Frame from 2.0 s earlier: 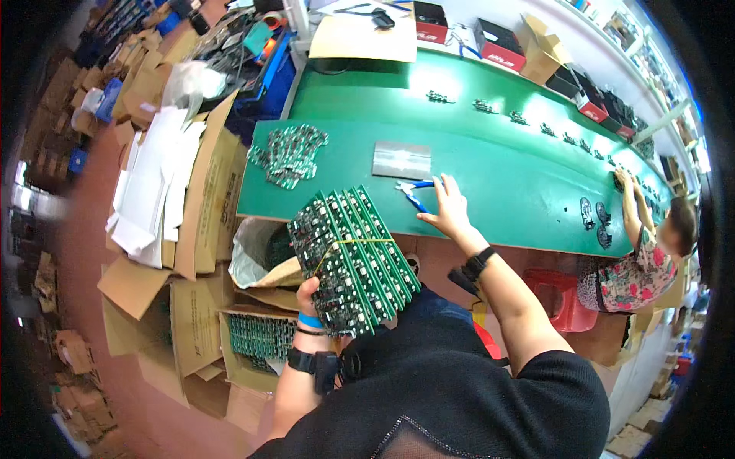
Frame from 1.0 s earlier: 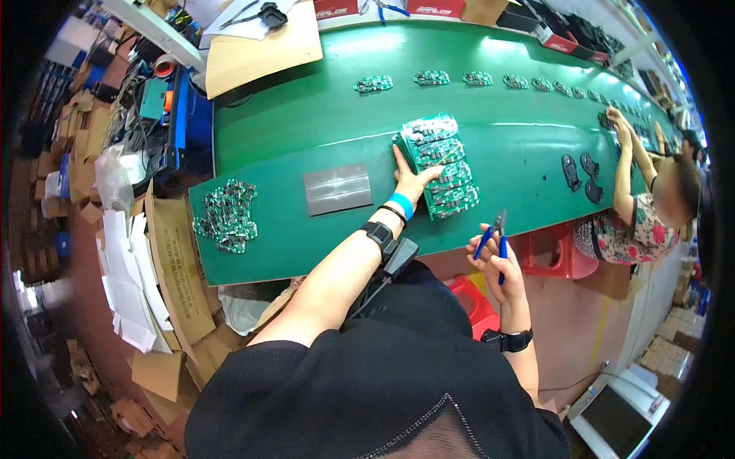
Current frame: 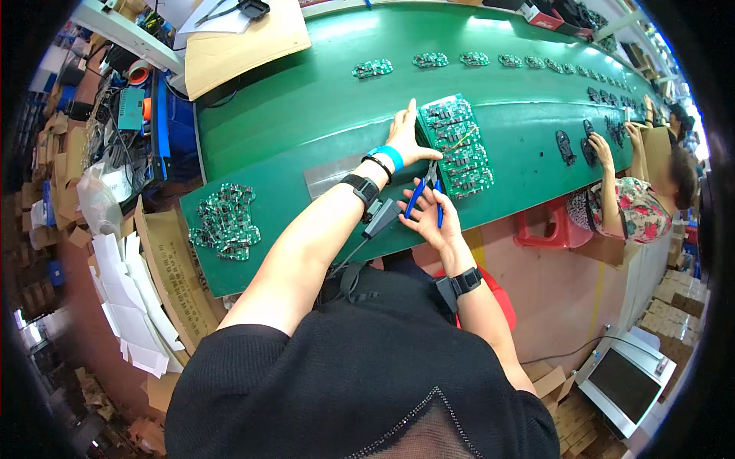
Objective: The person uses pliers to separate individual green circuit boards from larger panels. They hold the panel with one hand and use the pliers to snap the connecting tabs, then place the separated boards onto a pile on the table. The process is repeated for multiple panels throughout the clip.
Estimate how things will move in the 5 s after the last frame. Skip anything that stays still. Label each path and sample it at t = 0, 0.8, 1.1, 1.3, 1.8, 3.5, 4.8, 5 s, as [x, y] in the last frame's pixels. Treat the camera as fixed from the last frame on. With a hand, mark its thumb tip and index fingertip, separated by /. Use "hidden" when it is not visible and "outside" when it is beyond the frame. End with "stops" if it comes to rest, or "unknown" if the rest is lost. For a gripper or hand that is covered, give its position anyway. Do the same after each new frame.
blue-handled cutting pliers: [428, 188] [430, 200] [431, 203] [434, 201] [439, 199] [392, 208] stops
yellow rubber band: [459, 140] [438, 158] [441, 158] [443, 155] [441, 156] hidden hidden hidden
red plastic stool: [494, 301] [494, 301] [494, 301] [494, 301] [494, 301] hidden [464, 304] [455, 304]
left hand: [441, 161]/[408, 98] [435, 154]/[412, 102] [438, 155]/[428, 150] [438, 156]/[430, 152] [436, 150]/[433, 148] [273, 287]/[267, 286] [304, 309]/[301, 308] [299, 308]/[297, 307]
right hand: [435, 189]/[416, 180] [433, 199]/[416, 194] [433, 202]/[417, 197] [436, 204]/[422, 198] [443, 203]/[428, 194] [451, 248]/[455, 251] [453, 314]/[454, 309] [435, 314]/[435, 310]

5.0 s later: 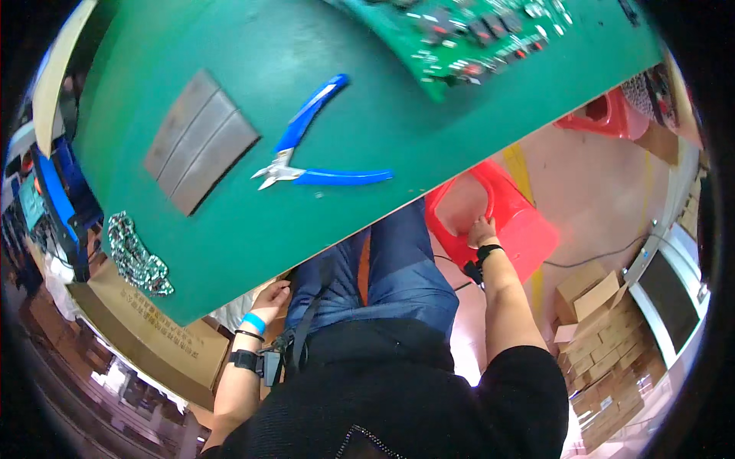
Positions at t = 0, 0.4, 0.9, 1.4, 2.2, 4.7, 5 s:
red plastic stool: [494, 220] [485, 233] [498, 229] [457, 244] [464, 216] hidden [362, 193]
left hand: [287, 290]/[288, 284] [286, 296]/[288, 294] [296, 294]/[297, 291] [372, 282]/[371, 275] [439, 223]/[434, 222] outside unknown
right hand: [471, 238]/[470, 230] [436, 219]/[432, 203] [535, 366]/[541, 357] [654, 257]/[659, 242] [615, 22]/[616, 12] [400, 38]/outside [424, 8]/outside

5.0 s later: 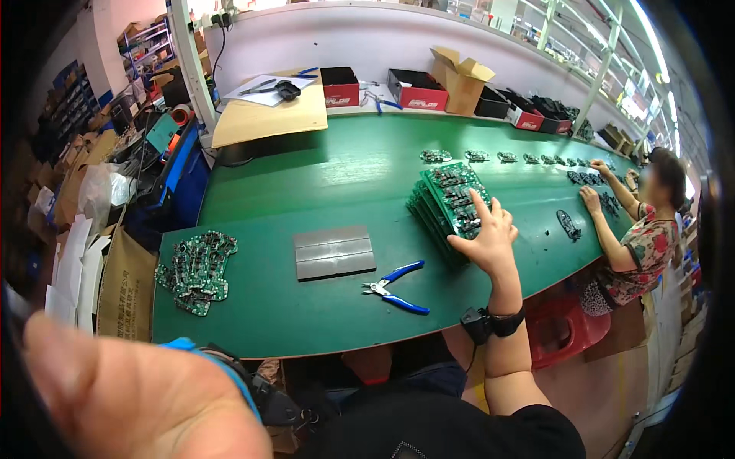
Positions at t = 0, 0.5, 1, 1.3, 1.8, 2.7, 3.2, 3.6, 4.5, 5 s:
stack of green circuit board panels: [448, 211] [448, 211] [462, 215] [462, 211] [473, 210] stops
green four-board circuit panel: [462, 200] [460, 203] [319, 270] [314, 275] [308, 281] [279, 319] [277, 324] [272, 327] [268, 329] [278, 322]
small green circuit board: hidden hidden hidden hidden hidden hidden [251, 192] [370, 169] [406, 156] [406, 156]
right hand: [454, 241]/[474, 190] [460, 257]/[472, 197] [405, 247]/[405, 229] [426, 245]/[425, 228] [428, 238]/[423, 224] [213, 269]/[197, 271] [271, 190]/[274, 161] [385, 170]/[384, 152] [354, 165]/[355, 163] [220, 247]/[202, 244]

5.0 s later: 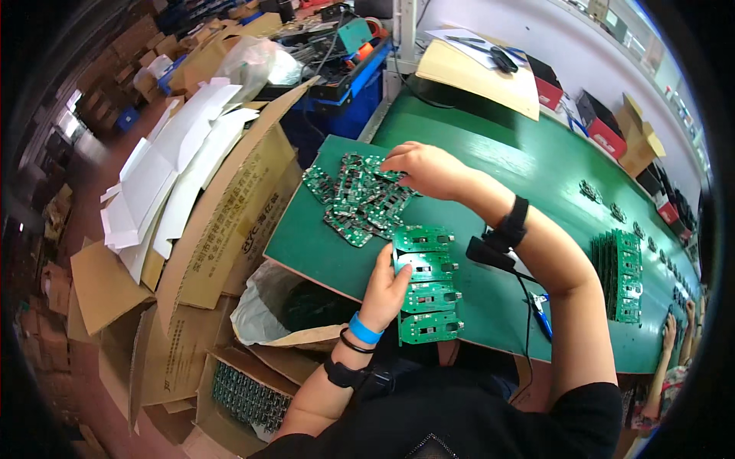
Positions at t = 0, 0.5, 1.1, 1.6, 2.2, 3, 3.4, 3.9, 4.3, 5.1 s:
blue-handled cutting pliers: [541, 312] [541, 312] [541, 312] [541, 312] [541, 312] [541, 312] [541, 312] [541, 312] [539, 308] [540, 279]
green four-board circuit panel: [426, 285] [430, 287] [422, 288] [421, 288] [426, 286] [426, 294] [425, 289] [420, 286] [463, 267] [496, 297]
small green circuit board: hidden hidden [546, 179] [554, 180] [568, 177] stops
small green circuit board: hidden hidden hidden hidden hidden [350, 172] [520, 148] [527, 156] stops
left hand: [411, 266]/[405, 243] [414, 266]/[406, 243] [406, 268]/[401, 245] [402, 270]/[395, 246] [410, 266]/[403, 243] [409, 267]/[404, 245] [410, 268]/[406, 246] [399, 260]/[404, 250] [433, 243]/[457, 236] [486, 278]/[495, 259]
right hand: [404, 182]/[384, 169] [359, 193]/[335, 189] [559, 176]/[562, 174] [553, 177]/[555, 176] [456, 163]/[448, 156] [360, 183]/[368, 149] [530, 154]/[522, 138] [540, 217]/[538, 201] [541, 329]/[550, 298] [539, 298]/[551, 261]

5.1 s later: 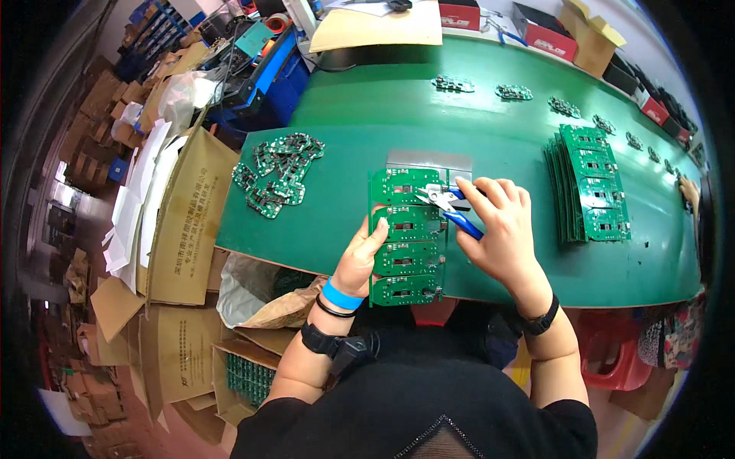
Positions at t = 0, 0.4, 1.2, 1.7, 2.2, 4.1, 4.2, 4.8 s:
blue-handled cutting pliers: [451, 205] [449, 203] [461, 205] [460, 204] [467, 219] [452, 220] [457, 217] [462, 221]
left hand: [383, 217]/[399, 196] [388, 220]/[405, 198] [400, 226]/[411, 202] [395, 220]/[409, 203] [357, 209]/[401, 196] [372, 206]/[394, 192] [368, 206]/[392, 193] [360, 204]/[408, 190]
right hand: [466, 229]/[464, 182] [470, 227]/[466, 179] [482, 232]/[473, 182] [478, 226]/[473, 186] [474, 244]/[476, 207] [474, 244]/[474, 204] [478, 240]/[480, 202] [472, 244]/[475, 207]

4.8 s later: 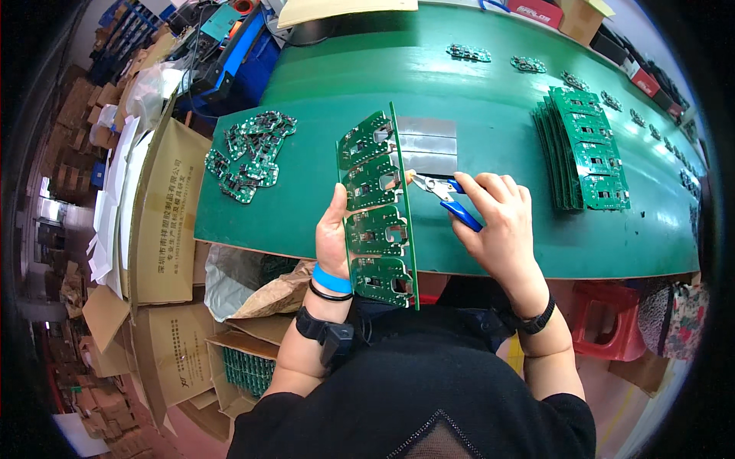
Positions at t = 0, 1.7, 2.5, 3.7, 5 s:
blue-handled cutting pliers: [448, 193] [441, 210] [457, 188] [425, 234] [491, 212]
green four-board circuit panel: [378, 209] [380, 188] [374, 195] [364, 172] [372, 212]
left hand: [336, 180]/[387, 162] [339, 161]/[365, 145] [327, 170]/[379, 152] [321, 143]/[345, 127] [335, 179]/[384, 168]
right hand: [461, 216]/[462, 176] [458, 230]/[451, 189] [466, 211]/[471, 169] [452, 253]/[433, 210] [498, 228]/[504, 192]

